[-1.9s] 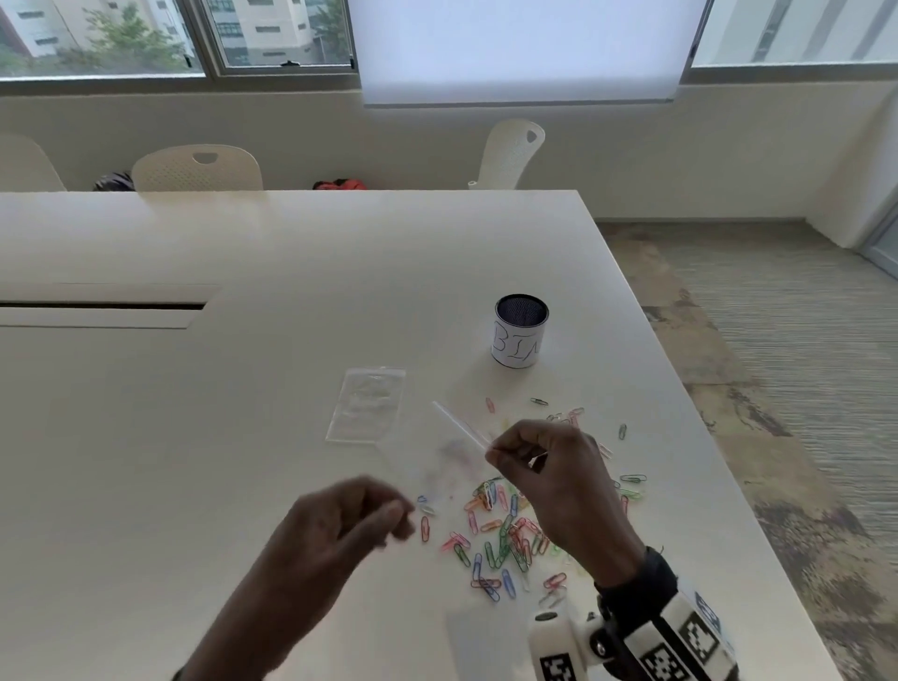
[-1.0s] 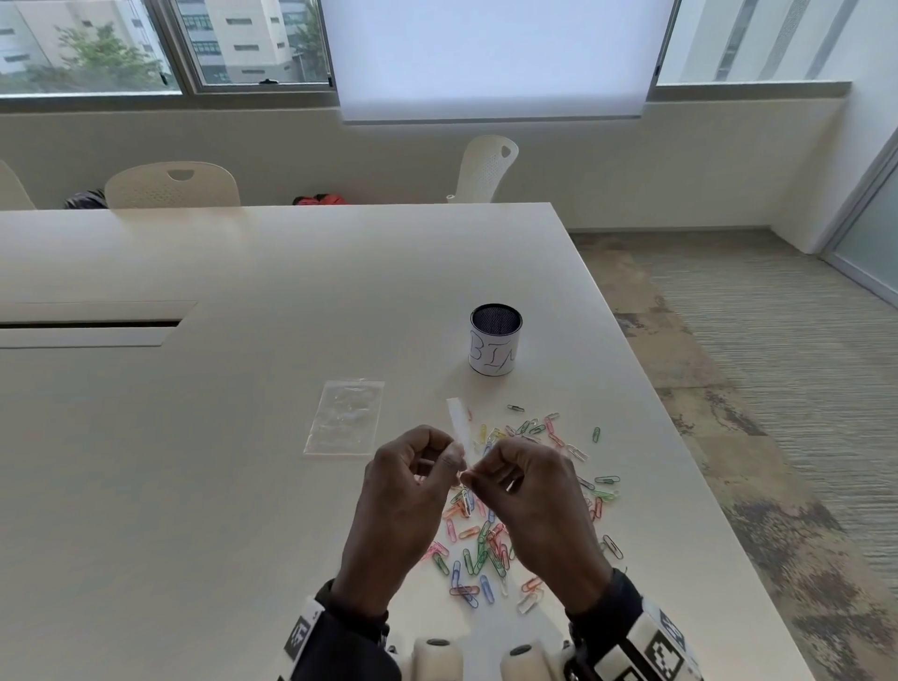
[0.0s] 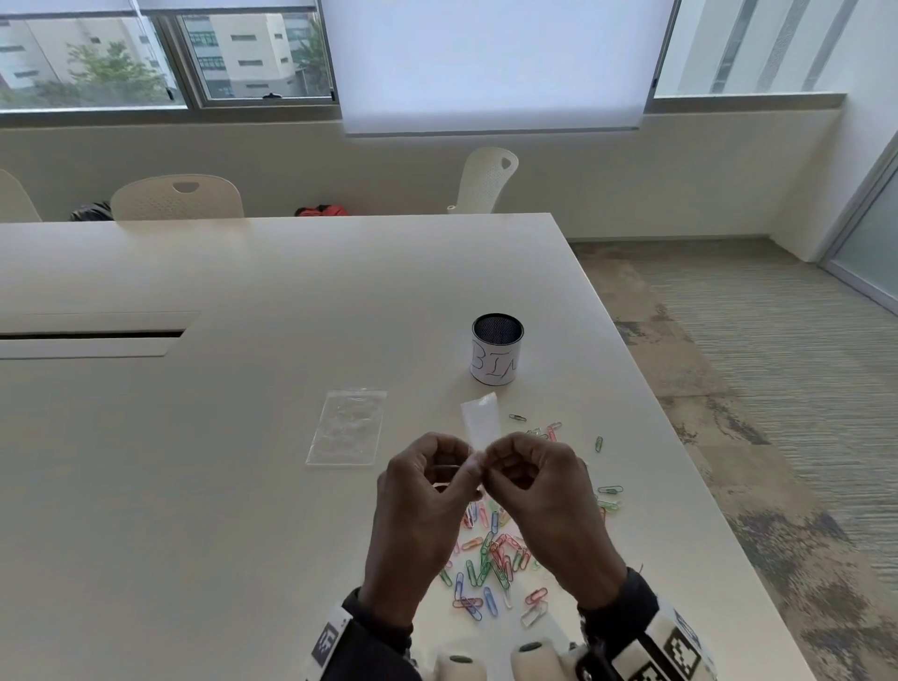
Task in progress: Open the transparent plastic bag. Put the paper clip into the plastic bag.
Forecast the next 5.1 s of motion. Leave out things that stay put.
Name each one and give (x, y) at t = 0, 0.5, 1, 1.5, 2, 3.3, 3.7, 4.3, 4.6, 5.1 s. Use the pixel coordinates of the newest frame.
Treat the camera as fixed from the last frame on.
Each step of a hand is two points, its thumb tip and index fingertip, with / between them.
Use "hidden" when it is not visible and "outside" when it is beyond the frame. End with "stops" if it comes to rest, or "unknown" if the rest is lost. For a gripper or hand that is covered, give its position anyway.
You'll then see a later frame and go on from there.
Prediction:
transparent plastic bag: (483, 424) (472, 427) (461, 424) (480, 443) (481, 442) (457, 404) (460, 433) (443, 455) (381, 470) (371, 478)
left hand: (480, 455)/(479, 459) (475, 454)/(478, 460) (485, 455)/(482, 463) (466, 438)/(460, 446) (467, 431)/(462, 430) (459, 432)/(447, 426) (491, 522)/(455, 378) (457, 499)/(450, 423) (407, 502)/(393, 441) (396, 503)/(380, 451)
right hand: (477, 469)/(478, 465) (474, 463)/(477, 465) (478, 448)/(485, 437) (491, 434)/(497, 438) (490, 422)/(500, 430) (473, 427)/(486, 421) (487, 421)/(497, 424) (475, 440)/(482, 435) (486, 429)/(481, 422) (465, 434)/(450, 439)

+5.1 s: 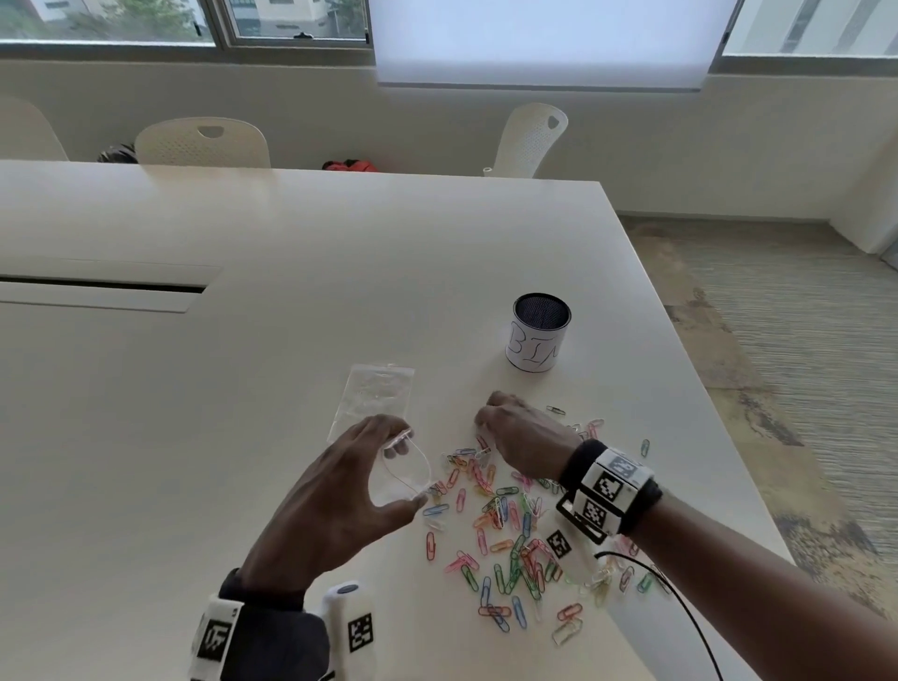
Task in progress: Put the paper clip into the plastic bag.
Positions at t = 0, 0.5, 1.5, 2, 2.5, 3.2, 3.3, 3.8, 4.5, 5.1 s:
transparent plastic bag: (400, 473) (405, 477) (417, 481) (398, 479) (390, 479) (388, 481) (387, 483) (390, 482) (388, 493) (381, 489)
left hand: (426, 503)/(411, 444) (432, 505)/(412, 444) (447, 498)/(421, 442) (430, 495)/(399, 449) (418, 498)/(388, 455) (416, 502)/(390, 459) (414, 503)/(389, 458) (417, 504)/(394, 455) (411, 517)/(388, 463) (407, 512)/(383, 468)
right hand: (500, 425)/(482, 428) (473, 471)/(469, 467) (422, 466)/(419, 453) (455, 437)/(444, 429) (433, 520)/(416, 493) (475, 514)/(447, 475) (472, 504)/(458, 499) (471, 491)/(470, 493) (403, 474)/(400, 464) (456, 428)/(449, 420)

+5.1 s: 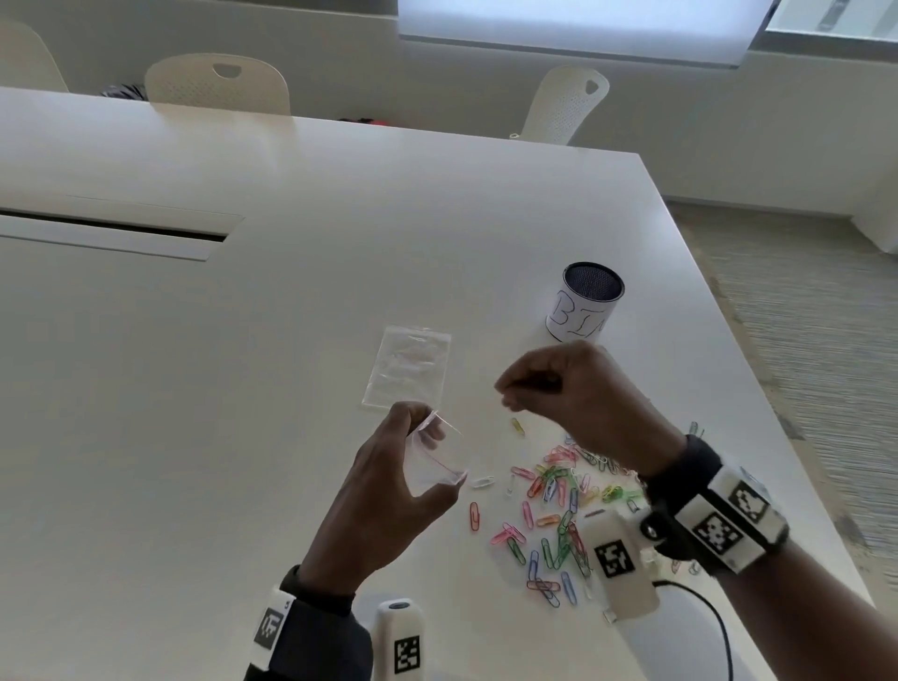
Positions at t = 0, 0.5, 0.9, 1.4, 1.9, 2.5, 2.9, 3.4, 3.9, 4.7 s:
pinch of red and green paper clips: hidden hidden hidden hidden hidden (471, 442) (435, 454) hidden hidden hidden
right hand: (514, 396)/(506, 388) (474, 472)/(472, 458) (504, 495)/(501, 483) (506, 514)/(491, 479) (522, 485)/(518, 494) (480, 449)/(468, 438) (440, 448)/(429, 441) (508, 557)/(486, 500) (540, 486)/(533, 482) (544, 525)/(516, 460)

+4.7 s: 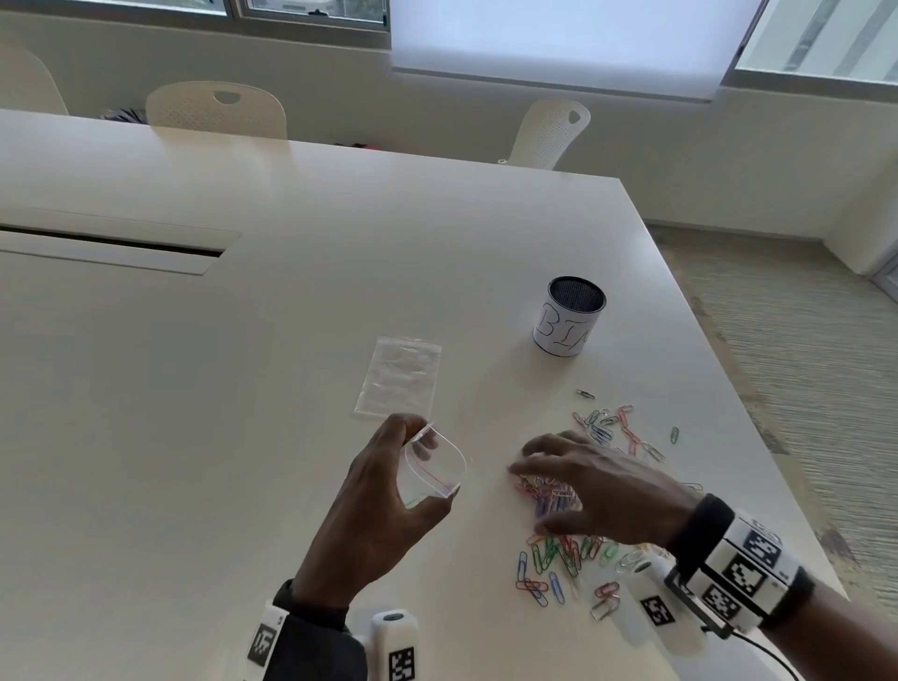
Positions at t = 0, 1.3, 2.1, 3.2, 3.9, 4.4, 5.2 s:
transparent plastic bag: (431, 468) (487, 451) (506, 447) (514, 450) (511, 447) (517, 449) (497, 448)
pinch of colored paper clips: hidden hidden hidden hidden (587, 432) (561, 402) hidden
left hand: (451, 491)/(434, 448) (510, 482)/(490, 425) (531, 476)/(508, 421) (541, 483)/(515, 425) (537, 478)/(513, 422) (537, 484)/(515, 424) (520, 474)/(496, 420)
right hand: (532, 525)/(505, 463) (529, 436)/(521, 422) (611, 385)/(597, 378) (585, 440)/(582, 402) (596, 440)/(591, 436) (572, 427)/(569, 410) (553, 421)/(547, 415)

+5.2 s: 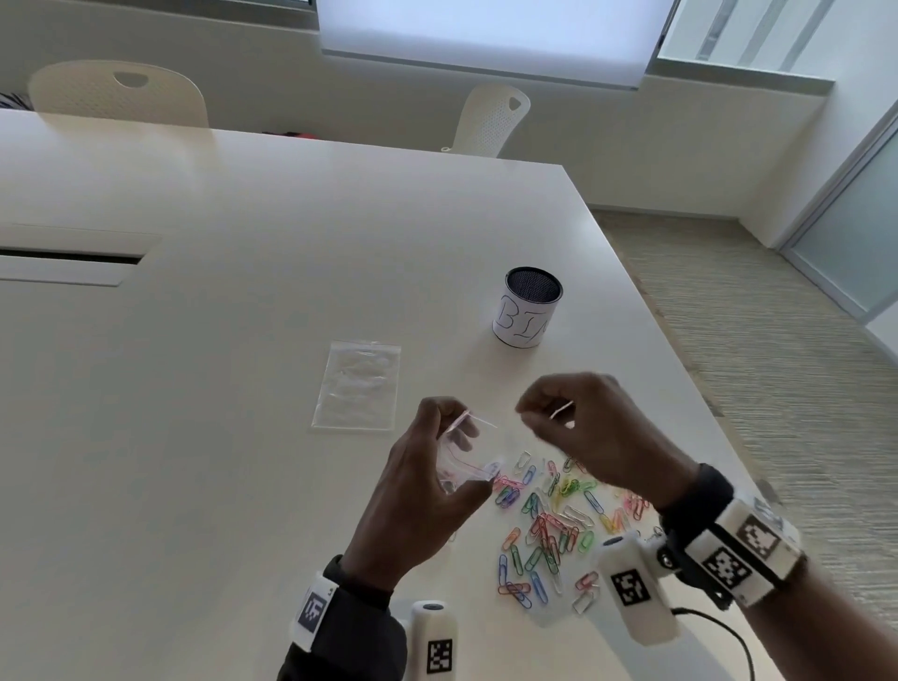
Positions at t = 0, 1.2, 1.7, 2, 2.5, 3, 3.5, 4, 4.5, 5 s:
bunch of pink and dark paper clips: hidden (550, 461) (553, 456) (554, 420) (477, 449) hidden hidden hidden hidden hidden
right hand: (524, 420)/(517, 413) (543, 480)/(530, 454) (557, 459)/(550, 454) (561, 427)/(553, 413) (480, 451)/(466, 441) (526, 413)/(517, 407) (511, 496)/(509, 495) (538, 442)/(524, 439) (531, 494)/(522, 466) (529, 492)/(526, 493)

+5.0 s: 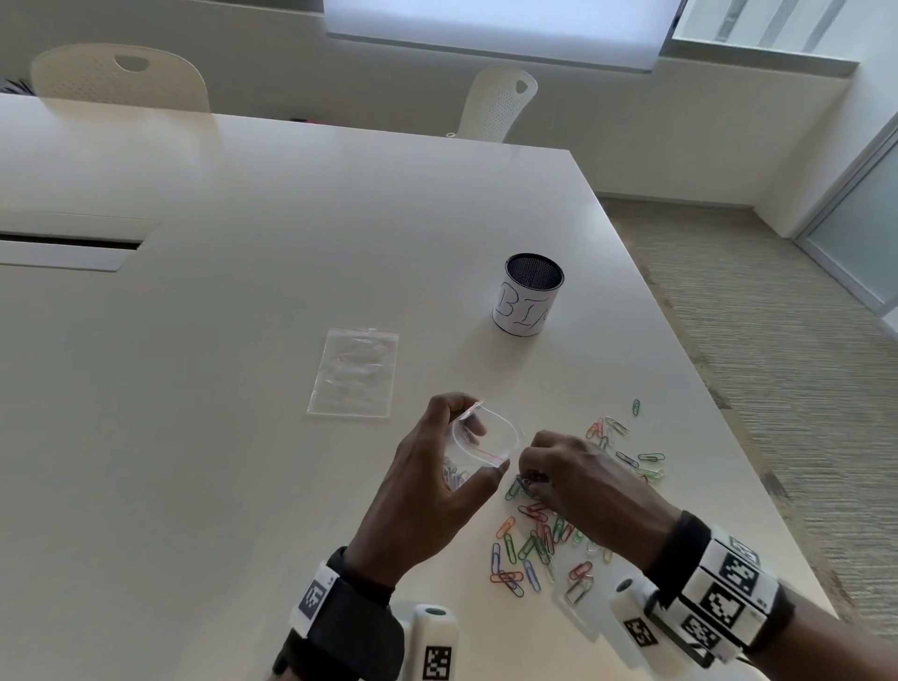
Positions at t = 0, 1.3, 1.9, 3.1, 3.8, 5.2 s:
bunch of red paper clips: hidden (560, 412) (475, 430) hidden hidden hidden
right hand: (524, 481)/(521, 482) (560, 413)/(559, 398) (484, 436)/(478, 427) (535, 529)/(525, 524) (534, 511)/(520, 504) (502, 421)/(489, 412)

